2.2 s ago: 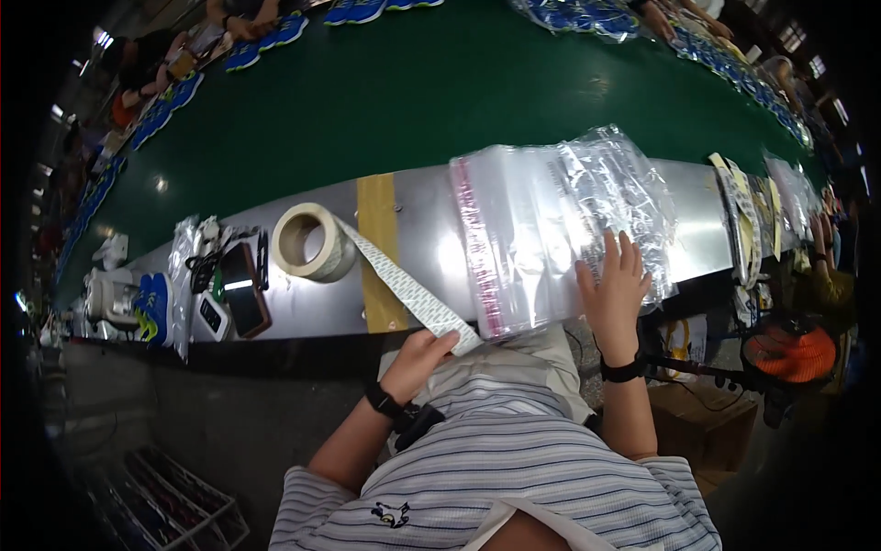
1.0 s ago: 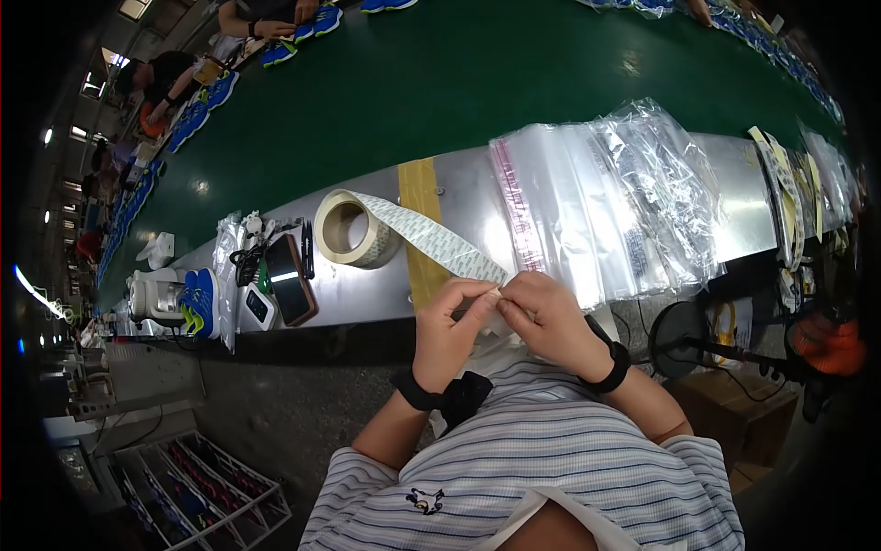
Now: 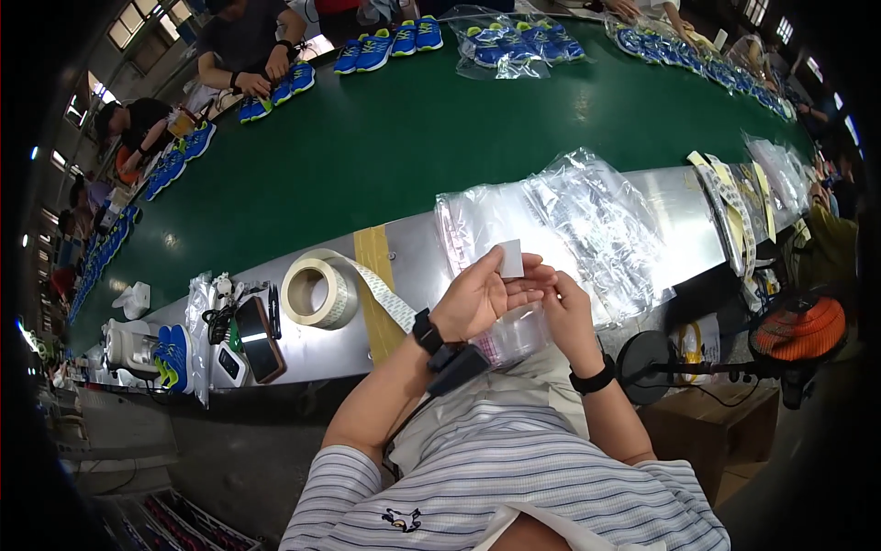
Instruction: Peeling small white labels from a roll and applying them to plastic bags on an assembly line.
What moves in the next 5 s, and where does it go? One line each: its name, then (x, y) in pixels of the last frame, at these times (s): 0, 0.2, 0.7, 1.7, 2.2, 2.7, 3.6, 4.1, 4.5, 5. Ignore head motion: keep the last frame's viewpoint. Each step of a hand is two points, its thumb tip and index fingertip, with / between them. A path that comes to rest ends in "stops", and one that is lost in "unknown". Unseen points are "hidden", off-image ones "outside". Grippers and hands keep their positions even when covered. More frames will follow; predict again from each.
roll of white labels: (319, 291) (319, 291) (319, 291) (319, 291) (319, 291) (318, 292) (304, 292) (299, 286) stops
clear plastic bag: (526, 264) (522, 254) (583, 231) (617, 216) (623, 226) stops
small white label: (511, 259) (514, 283) hidden hidden hidden hidden hidden hidden hidden hidden
small white label: hidden hidden hidden hidden hidden hidden hidden (453, 371) (416, 341) (468, 299)
left hand: (497, 247)/(540, 260) (510, 265)/(525, 268) (480, 271)/(501, 246) (465, 284)/(462, 285) (404, 379)/(408, 384) (430, 359)/(439, 366) (307, 341)/(310, 335) (456, 377)/(454, 361) (401, 334)/(405, 336) (503, 372)/(488, 330)
right hand: (542, 286)/(541, 285) (562, 279)/(556, 277) (631, 267)/(621, 255) (654, 198)/(672, 193) (576, 261)/(593, 228) (475, 348)/(475, 331) (484, 392)/(491, 392) (461, 361)/(462, 363) (479, 378)/(485, 374) (509, 290)/(520, 287)

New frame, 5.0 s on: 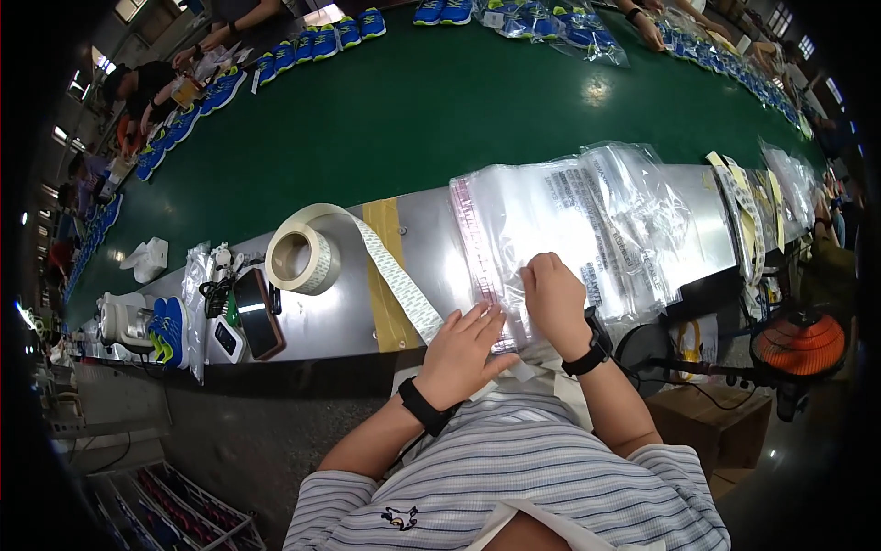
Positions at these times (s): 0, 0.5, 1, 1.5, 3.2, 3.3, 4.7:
clear plastic bag: (537, 248) (545, 238) (553, 241) (642, 220) stops
clear plastic bag: hidden hidden hidden (532, 252) (532, 252) (532, 252) (569, 232)
small white label: (485, 281) (536, 242) hidden hidden (561, 248) (561, 248) hidden
left hand: (514, 359)/(500, 315) (526, 229)/(556, 240) (540, 225)/(556, 238) (388, 317)/(422, 323) (438, 315)/(435, 299) (465, 325)/(461, 305) (512, 247)/(533, 231)
right hand: (524, 273)/(536, 271) (566, 263)/(567, 264) (535, 322)/(546, 270) (722, 273)/(737, 267) (507, 302)/(519, 294) (512, 292)/(527, 283) (607, 260)/(602, 253)

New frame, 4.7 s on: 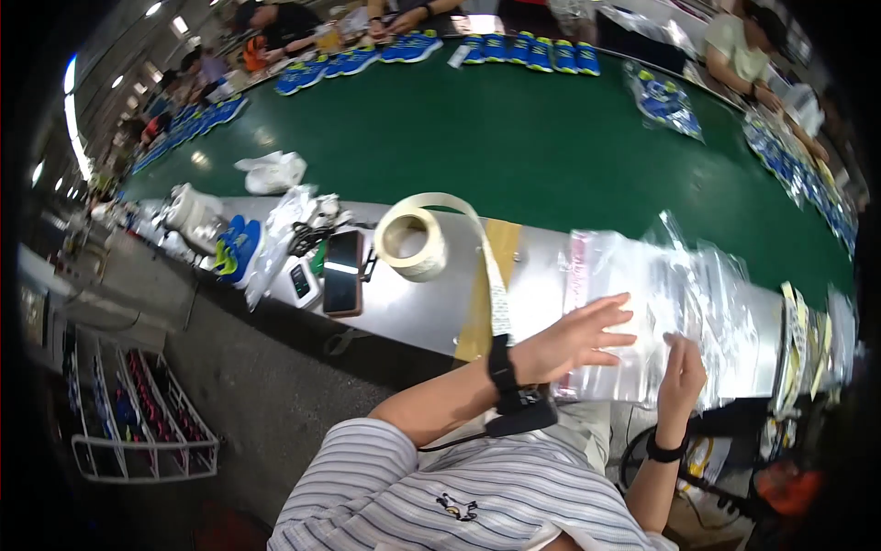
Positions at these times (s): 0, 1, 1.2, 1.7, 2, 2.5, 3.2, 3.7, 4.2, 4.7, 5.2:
white tissue pack: (273, 171) (273, 171) (273, 171) (273, 171) (273, 171) (273, 171) (273, 171) (273, 171) (273, 171) (300, 170) (294, 149)
clear plastic bag: (650, 310) (712, 327) (712, 327) (712, 327) (712, 327) (712, 327) (712, 327) hidden hidden hidden hidden
clear plastic bag: hidden (620, 317) (620, 317) (620, 317) (620, 317) (616, 313) (637, 317) (722, 310) (714, 326) stops
small white label: hidden hidden hidden (518, 357) (500, 334) (560, 330) (625, 324) hidden hidden hidden hidden
left hand: (611, 307)/(624, 299) (507, 351)/(509, 343) (497, 353)/(492, 325) (525, 361)/(530, 354) (498, 330)/(502, 323) (560, 395)/(566, 358) (635, 299)/(641, 324) (577, 301)/(578, 286) (441, 231)/(449, 224) (344, 180)/(325, 167) (292, 164)/(289, 163)
right hand: (672, 345)/(670, 338) (539, 369)/(536, 358) (527, 368)/(525, 360) (523, 361)/(526, 359) (540, 363)/(550, 369) (621, 328)/(624, 332) (636, 345)/(637, 334) (738, 359)/(727, 342) (728, 369)/(738, 353) (693, 351)/(690, 342) (668, 327)/(663, 320)

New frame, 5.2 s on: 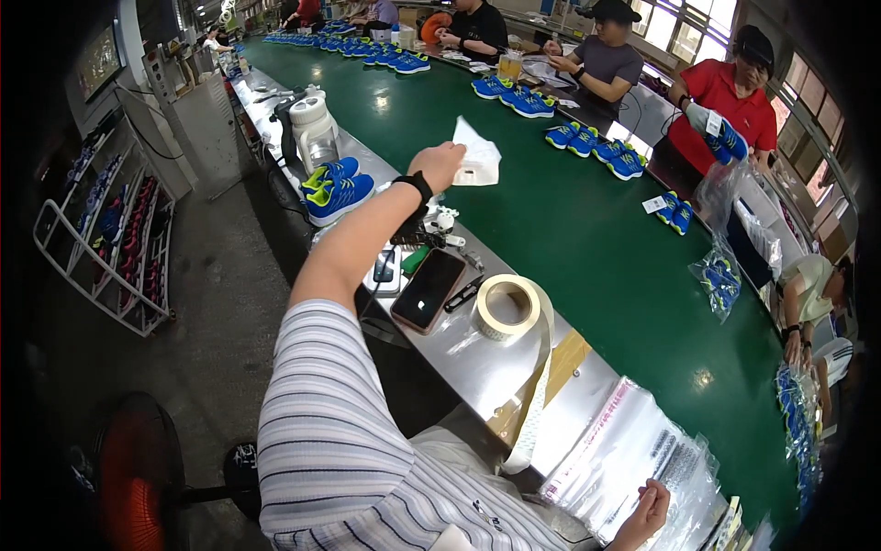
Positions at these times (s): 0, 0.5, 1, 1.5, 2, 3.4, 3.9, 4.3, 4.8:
roll of white labels: (507, 307) (507, 307) (507, 307) (511, 312) (512, 314) (528, 330) stops
white tissue pack: (474, 154) (381, 196) stops
clear plastic bag: (622, 461) (622, 461) (622, 461) (622, 461) (622, 461) (620, 462) (627, 461) (647, 468) (673, 505)
small white label: hidden hidden hidden hidden hidden (614, 486) (615, 468) hidden hidden
left hand: (457, 162)/(455, 158) (324, 212)/(332, 204) (497, 431)/(502, 414) (519, 428)/(513, 423) (531, 444)/(525, 440) (615, 475)/(618, 475) (634, 459)/(630, 476) (628, 457)/(634, 442) (486, 454)/(474, 463)
right hand: (654, 489)/(652, 482) (635, 492)/(631, 487) (576, 489)/(576, 484) (540, 473)/(550, 461) (543, 471)/(538, 466) (618, 483)/(619, 484) (612, 489)/(624, 481) (670, 511)/(663, 500) (647, 538)/(662, 532)

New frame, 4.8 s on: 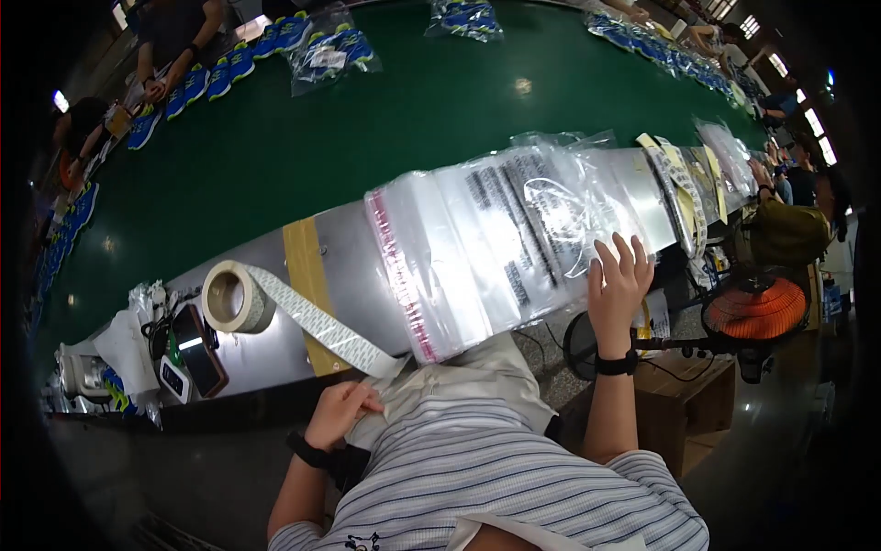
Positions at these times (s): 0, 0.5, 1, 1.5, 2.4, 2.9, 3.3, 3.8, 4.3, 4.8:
clear plastic bag: (454, 259) (454, 259) (454, 259) (454, 259) (451, 252) (451, 246) (463, 249) (464, 241) (501, 234) (580, 214)
small white label: hidden hidden hidden (394, 354) hidden hidden hidden (472, 265) hidden hidden
left hand: (366, 384)/(376, 395) (380, 356)/(395, 356) (261, 343)/(261, 331) (390, 364)/(392, 349) (445, 361)/(435, 320) (436, 363)/(426, 324) (425, 334)/(421, 307) (468, 252)/(479, 249) (447, 257)/(447, 215) (405, 296)/(395, 270)
right hand: (596, 264)/(602, 245) (408, 349)/(402, 332) (461, 364)/(459, 367) (407, 363)/(405, 356) (442, 291)/(464, 277) (437, 299)/(458, 281) (497, 263)/(506, 267) (513, 261)/(507, 267) (560, 243)/(539, 241) (612, 264)/(632, 246)

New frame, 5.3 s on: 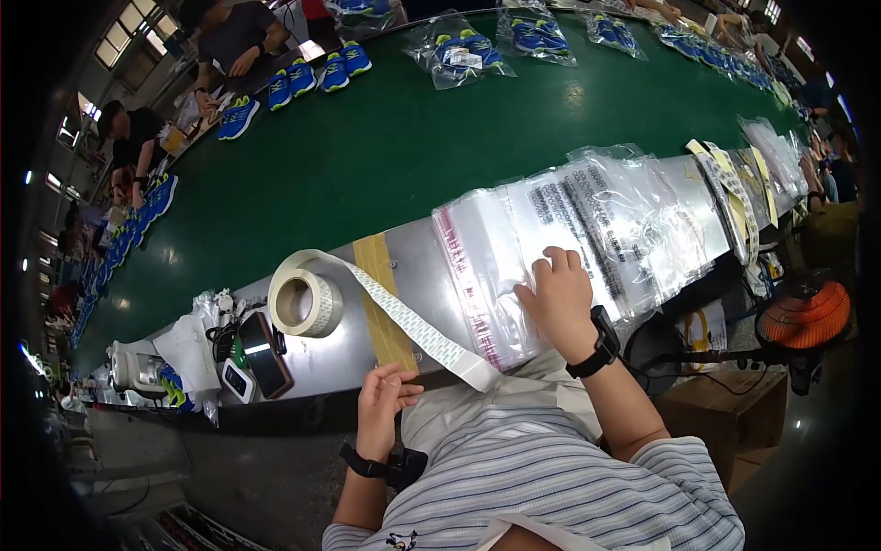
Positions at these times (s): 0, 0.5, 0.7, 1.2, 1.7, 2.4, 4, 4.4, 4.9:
clear plastic bag: (516, 269) (508, 269) (508, 269) (508, 269) (508, 269) (509, 269) (639, 222) (630, 230) (630, 230)
left hand: (394, 377)/(398, 362) (450, 366)/(458, 379) (441, 372)/(452, 372) (319, 350)/(317, 336) (469, 394)/(460, 367) (508, 380)/(498, 346) (372, 346)/(382, 337) (451, 329)/(454, 331) (442, 363)/(430, 344)
right hand: (520, 289)/(536, 266) (472, 348)/(465, 337) (459, 365)/(454, 364) (538, 404)/(522, 403) (478, 382)/(457, 377) (500, 314)/(518, 301) (688, 263)/(699, 257) (530, 313)/(527, 301) (467, 352)/(469, 352)

